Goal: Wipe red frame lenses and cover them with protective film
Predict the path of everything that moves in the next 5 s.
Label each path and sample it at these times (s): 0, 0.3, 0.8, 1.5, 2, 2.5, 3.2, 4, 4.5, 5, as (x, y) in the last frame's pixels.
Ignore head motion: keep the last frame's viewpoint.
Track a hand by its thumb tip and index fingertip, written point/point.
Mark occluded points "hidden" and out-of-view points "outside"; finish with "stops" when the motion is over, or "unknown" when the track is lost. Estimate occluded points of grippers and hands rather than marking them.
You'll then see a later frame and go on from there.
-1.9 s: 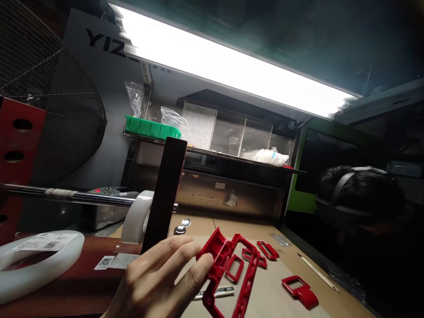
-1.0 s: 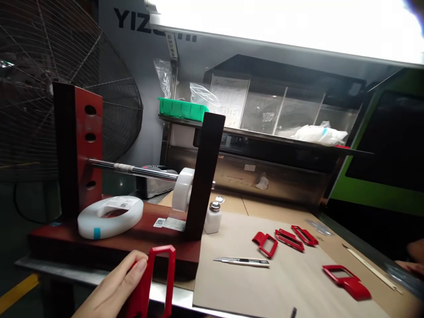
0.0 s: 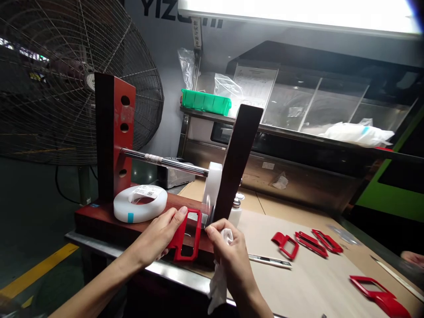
red plastic frame with lens: (186, 235) (202, 234) (204, 234) (203, 235) (203, 235) (201, 235) (201, 236) (197, 238) (191, 243) (197, 253)
silver utility knife: (265, 260) (265, 260) (265, 260) (265, 260) (265, 260) (265, 260) (261, 242) (225, 214) (246, 226) (257, 259)
white wiping cloth: (220, 269) (229, 273) (231, 275) (233, 277) (255, 284) hidden hidden (268, 224) (268, 241) (268, 262)
left hand: (188, 210)/(185, 225) (209, 216)/(196, 225) (210, 227)/(199, 227) (210, 227)/(199, 225) (213, 226)/(201, 225) (213, 225)/(199, 226) (207, 212)/(191, 229) (204, 213)/(188, 230) (200, 215)/(186, 233) (211, 228)/(188, 241)
right hand: (208, 227)/(210, 239) (207, 258)/(211, 274) (210, 259)/(213, 279) (213, 259)/(215, 280) (218, 278)/(204, 246) (260, 251)/(252, 237) (259, 241)/(254, 240) (232, 214)/(220, 211) (245, 226)/(237, 226) (254, 248)/(251, 250)

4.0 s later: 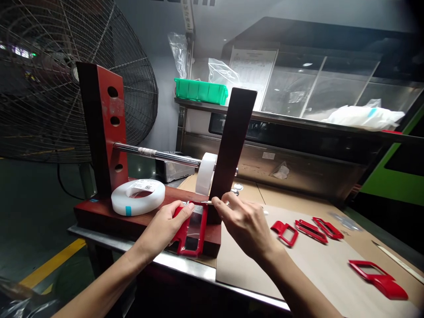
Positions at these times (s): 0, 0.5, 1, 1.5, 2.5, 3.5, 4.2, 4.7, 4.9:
red plastic frame with lens: (191, 229) (185, 233) (190, 243) (206, 252) (176, 221) (191, 223) (195, 224) stops
silver utility knife: (220, 204) (242, 215) (254, 247) (263, 251) stops
white wiping cloth: (262, 213) (262, 229) (261, 250) (259, 277) (226, 236) (218, 280) (221, 283) stops
left hand: (198, 203)/(181, 221) (193, 206)/(180, 224) (204, 218)/(182, 232) (213, 258)/(196, 254) (170, 203)/(169, 202) (184, 201)/(181, 207) (201, 210)/(184, 206) stops
right hand: (226, 204)/(215, 201) (241, 216)/(233, 216) (251, 236)/(248, 239) (219, 253)/(218, 259) (203, 208)/(202, 215) (193, 246)/(198, 260) (196, 254)/(202, 271) stops

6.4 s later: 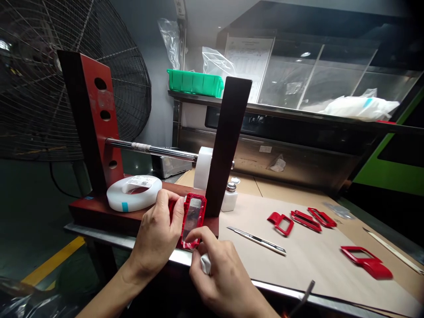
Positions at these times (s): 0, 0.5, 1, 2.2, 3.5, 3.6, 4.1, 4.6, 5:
red plastic frame with lens: (190, 221) (190, 221) (188, 221) (187, 218) (184, 218) (183, 218) (182, 218) (182, 227) (193, 241)
silver utility knife: (257, 240) (257, 240) (257, 240) (257, 240) (227, 199) (226, 199) (223, 201) (255, 230) (259, 238)
white wiping cloth: (206, 263) (205, 262) (252, 251) hidden hidden hidden hidden hidden (263, 239)
left hand: (182, 199)/(179, 206) (181, 199)/(178, 205) (182, 199)/(178, 205) (183, 195)/(181, 196) (192, 199)/(173, 213) (192, 199)/(174, 213) (191, 199)/(173, 214) (194, 205)/(174, 219) (189, 197)/(186, 217)
right hand: (195, 261)/(183, 247) (200, 258)/(186, 236) (208, 239)/(194, 201) (240, 228)/(233, 215) (229, 201)/(221, 198) (228, 202)/(220, 198) (228, 203)/(216, 197) (258, 232)/(254, 229) (260, 236)/(257, 236)

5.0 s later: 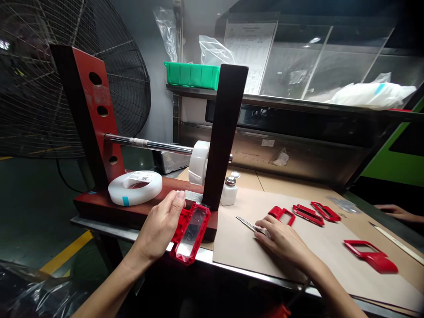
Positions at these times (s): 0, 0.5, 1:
red plastic frame with lens: (189, 233) (198, 240) (199, 245)
silver utility knife: (258, 231) (266, 237) (266, 237)
left hand: (185, 191)/(183, 210) (192, 196)/(194, 217) (193, 200)/(194, 221)
right hand: (259, 229)/(257, 229) (237, 238)/(211, 220) (235, 240)/(208, 220)

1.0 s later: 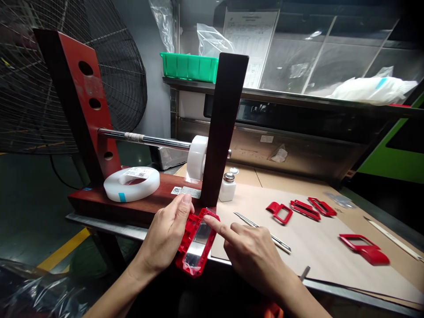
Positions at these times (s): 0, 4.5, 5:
red plastic frame with lens: (197, 241) (227, 277) (193, 317)
white wiping cloth: hidden (264, 305) outside
right hand: (234, 236)/(206, 216) (234, 308)/(246, 261) outside

